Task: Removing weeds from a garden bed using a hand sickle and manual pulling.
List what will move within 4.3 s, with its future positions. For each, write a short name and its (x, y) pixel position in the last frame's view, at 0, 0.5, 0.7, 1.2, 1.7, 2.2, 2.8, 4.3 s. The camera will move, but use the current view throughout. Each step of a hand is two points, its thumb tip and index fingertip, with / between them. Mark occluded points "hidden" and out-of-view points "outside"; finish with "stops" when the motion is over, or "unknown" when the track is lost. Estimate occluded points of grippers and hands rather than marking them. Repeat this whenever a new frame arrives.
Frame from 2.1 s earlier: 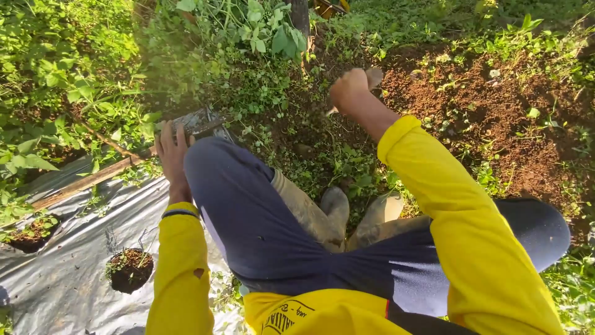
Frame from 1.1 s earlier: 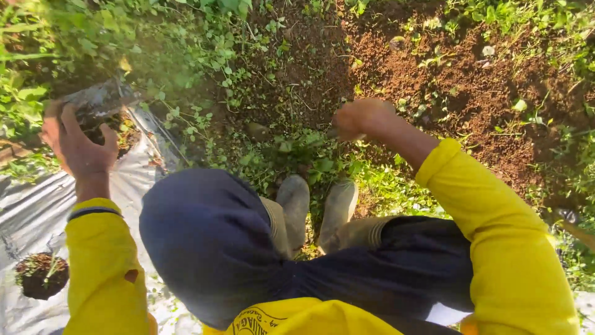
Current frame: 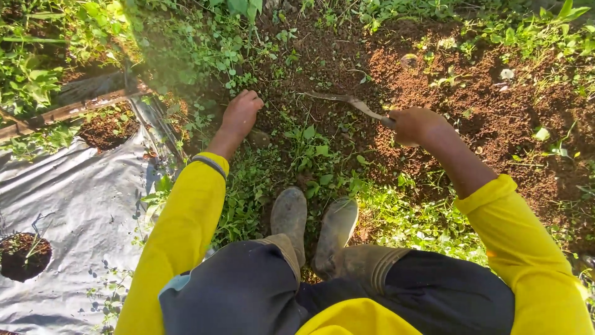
left hand: (259, 107)/(259, 106) (269, 104)/(268, 101) (269, 101)/(270, 100) (284, 110)/(284, 110) (285, 118)/(286, 116) (275, 115)/(276, 116) (284, 129)/(285, 123) (260, 95)/(270, 79)
right hand: (402, 136)/(392, 123) (396, 138)/(386, 123) (397, 138)/(385, 122) (396, 142)/(386, 125) (397, 144)/(387, 128) (397, 143)/(387, 126) (395, 144)/(387, 126) (396, 149)/(390, 134)

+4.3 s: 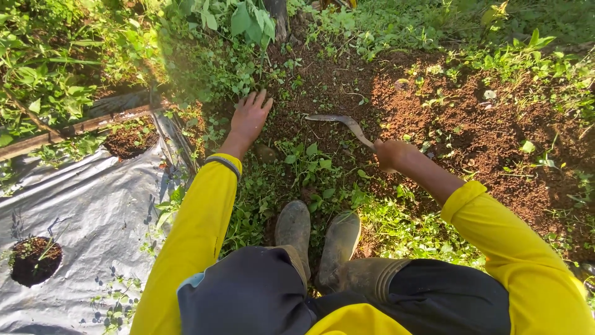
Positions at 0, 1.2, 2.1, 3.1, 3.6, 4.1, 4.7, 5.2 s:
left hand: (261, 114)/(270, 100) (250, 122)/(247, 115) (261, 127)/(256, 117) (251, 89)/(252, 86) (176, 94)/(173, 82) (158, 132)/(153, 113) (232, 124)/(235, 122) (206, 153)/(219, 146)
right hand: (385, 161)/(380, 149) (387, 165)/(381, 152) (387, 165)/(382, 154) (388, 168)/(384, 156) (388, 176)/(382, 156) (363, 176)/(374, 167) (372, 175)/(381, 162) (374, 174)/(383, 165)

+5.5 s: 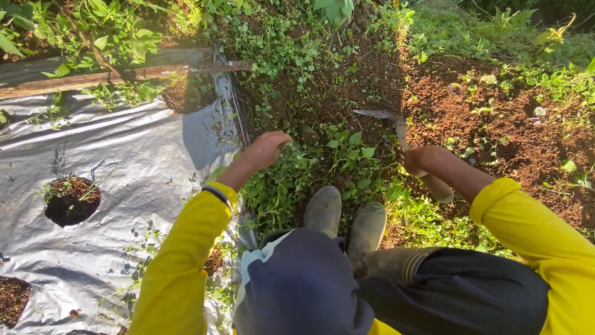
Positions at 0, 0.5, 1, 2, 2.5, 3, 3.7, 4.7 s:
hand sickle with wooden handle: (401, 128) (402, 127) (403, 127) (370, 97) (362, 106) (367, 114) (390, 107) (404, 119)
left hand: (279, 144)/(290, 141) (266, 93)/(256, 74) (299, 104)/(297, 99) (289, 109)/(282, 93) (285, 102)/(284, 101) (292, 78)/(299, 50) (319, 136)/(327, 123) (312, 154)/(317, 129)
right hand: (417, 171)/(420, 162) (415, 169)/(419, 159) (416, 168)/(418, 161) (396, 140)/(394, 126) (385, 145)/(386, 134) (392, 152)/(392, 145) (408, 147)/(417, 151) (418, 156)/(424, 163)

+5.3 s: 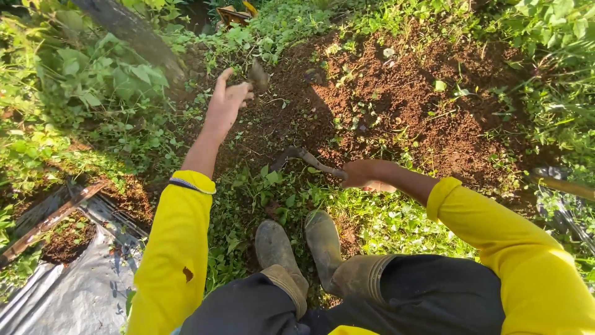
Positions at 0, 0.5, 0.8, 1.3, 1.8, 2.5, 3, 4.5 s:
hand sickle with wooden handle: (308, 158) (313, 145) (354, 96) (366, 135) (387, 177) (341, 175) (338, 170) (336, 175)
left hand: (246, 84)/(232, 70) (272, 140)/(272, 132) (279, 153)/(278, 140) (276, 159)/(276, 145) (241, 106)/(255, 88) (296, 129)/(288, 121) (289, 133)/(281, 138) (299, 143)/(304, 141)
right hand: (340, 185)/(346, 181) (350, 173)/(352, 173) (368, 151)/(370, 149) (396, 186)/(396, 172) (416, 194)/(472, 214) (369, 205)/(377, 211) (362, 198)/(369, 206) (360, 198)/(368, 206)

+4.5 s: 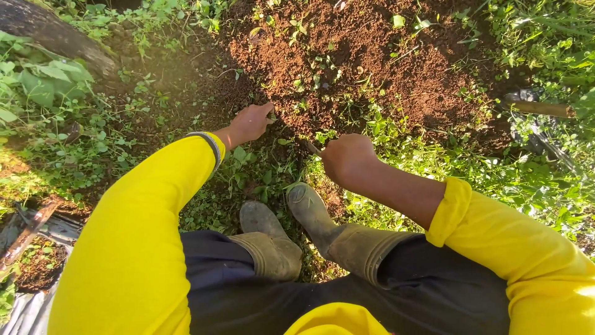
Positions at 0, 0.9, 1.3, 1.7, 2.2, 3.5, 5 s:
left hand: (266, 120)/(272, 116) (269, 139)/(272, 135) (250, 128)/(248, 122) (253, 143)/(235, 150) (235, 124)/(228, 128) (232, 87)/(237, 97) (235, 114)/(236, 109)

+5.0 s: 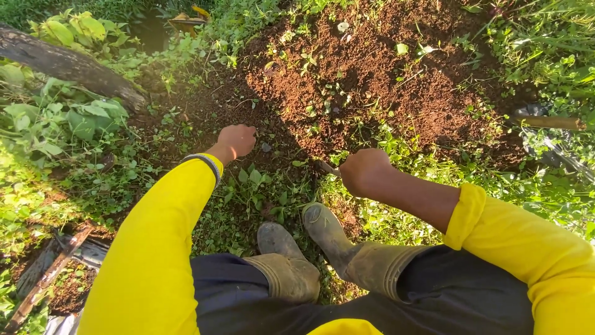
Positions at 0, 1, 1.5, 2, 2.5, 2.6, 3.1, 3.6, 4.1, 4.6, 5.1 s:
hand sickle with wooden handle: (324, 167) (327, 165) (327, 167) (326, 167) (324, 167) (324, 167) (326, 167) (325, 167) (326, 168) (329, 154) (254, 115)
left hand: (250, 138)/(251, 133) (286, 160)/(284, 156) (285, 160)/(282, 160) (288, 163)/(284, 153) (289, 158)/(281, 166) (290, 160)/(281, 168) (298, 146)/(295, 147) (298, 163)/(297, 158) (294, 160)/(294, 160) (250, 162)/(251, 157) (222, 195)/(225, 182)
right hand: (358, 182)/(368, 187) (360, 183)/(369, 189) (360, 184)/(369, 189) (360, 182)/(368, 187) (359, 182)/(367, 187) (359, 182)/(367, 187) (360, 183)/(366, 186) (359, 182)/(365, 185) (361, 182)/(367, 185) (374, 172)/(384, 171) (302, 146)/(304, 129)

